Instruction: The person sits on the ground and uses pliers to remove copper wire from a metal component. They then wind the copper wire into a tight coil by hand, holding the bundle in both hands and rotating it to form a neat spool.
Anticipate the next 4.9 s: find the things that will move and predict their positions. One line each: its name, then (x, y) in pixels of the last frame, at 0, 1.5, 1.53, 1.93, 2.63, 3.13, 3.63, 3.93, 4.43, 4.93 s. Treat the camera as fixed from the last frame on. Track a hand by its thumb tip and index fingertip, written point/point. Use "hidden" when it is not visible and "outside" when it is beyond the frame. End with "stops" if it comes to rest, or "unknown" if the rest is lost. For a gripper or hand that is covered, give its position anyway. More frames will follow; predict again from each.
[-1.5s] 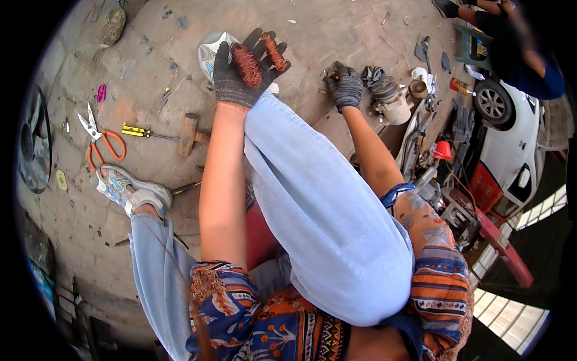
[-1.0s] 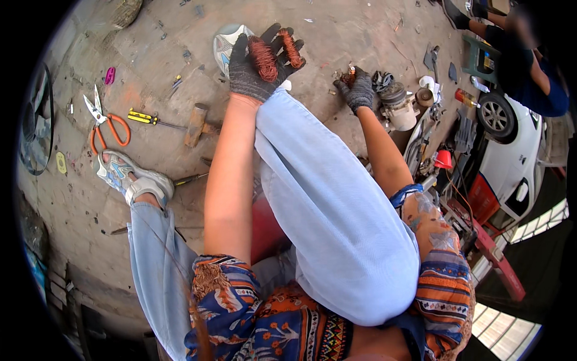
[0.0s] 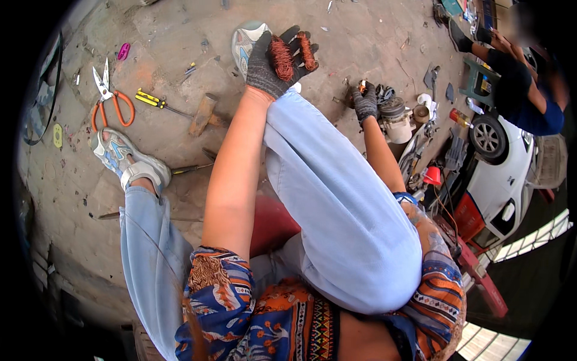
small copper wire scraps: (362, 87) (357, 96) (357, 96) (355, 89) (358, 94) (355, 108) (342, 100) stops
right hand: (354, 87)/(362, 83) (343, 94)/(354, 95) (343, 92)/(353, 94) (343, 80)/(368, 90) (347, 90)/(360, 95) (357, 97)/(358, 99) (328, 99)/(340, 99) (329, 99)/(339, 100) (331, 99)/(342, 100) (333, 97)/(343, 96)

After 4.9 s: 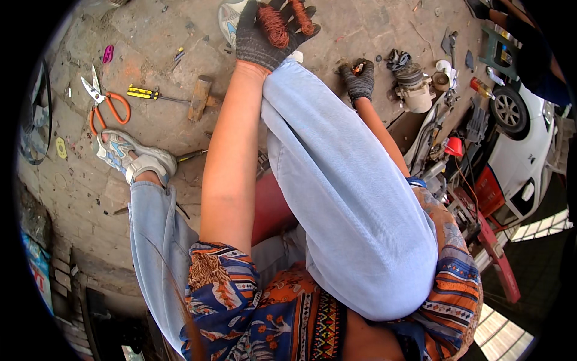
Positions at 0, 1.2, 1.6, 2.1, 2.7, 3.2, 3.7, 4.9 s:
right hand: (344, 66)/(355, 65) (347, 65)/(356, 66) (344, 62)/(358, 64) (361, 62)/(365, 63) (357, 53)/(366, 54) (354, 54)/(365, 56) (356, 55)/(367, 56) (366, 57)/(367, 55)

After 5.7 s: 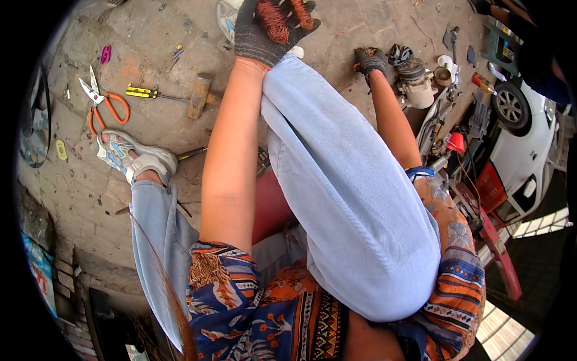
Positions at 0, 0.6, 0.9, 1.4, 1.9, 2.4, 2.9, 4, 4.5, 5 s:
small copper wire scraps: (357, 66) (358, 69) (367, 77) (391, 76) (384, 63) (358, 99) (356, 93) (356, 65) (357, 69) (359, 72)
right hand: (353, 52)/(366, 54) (359, 52)/(364, 54) (376, 65)/(373, 63) (416, 69)/(413, 67) (403, 47)/(400, 45) (363, 81)/(361, 84) (356, 76)/(356, 79) (355, 49)/(361, 52) (355, 43)/(362, 47) (355, 46)/(364, 42)

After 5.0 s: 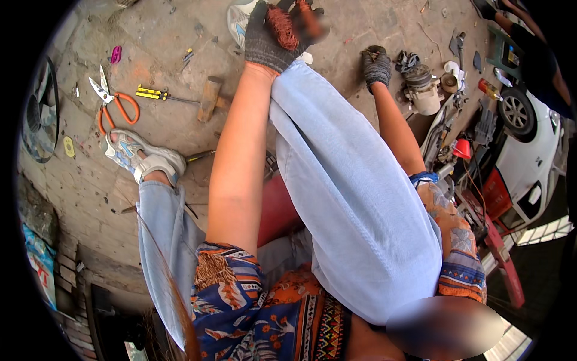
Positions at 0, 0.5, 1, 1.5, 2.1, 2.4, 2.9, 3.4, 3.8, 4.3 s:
copper wire coils: (289, 25) (276, 26) (259, 27) (158, 213) (196, 350) (174, 348) (154, 352) outside (225, 352) (293, 360)
small copper wire scraps: (366, 79) (368, 83) (355, 114) (367, 167) (457, 235) (493, 317) outside outside (130, 330) hidden
right hand: (363, 54)/(372, 49) (376, 70)/(373, 69) (362, 88)/(356, 85) (382, 140)/(378, 136) (487, 236)/(484, 236) (519, 334)/(510, 347) unknown

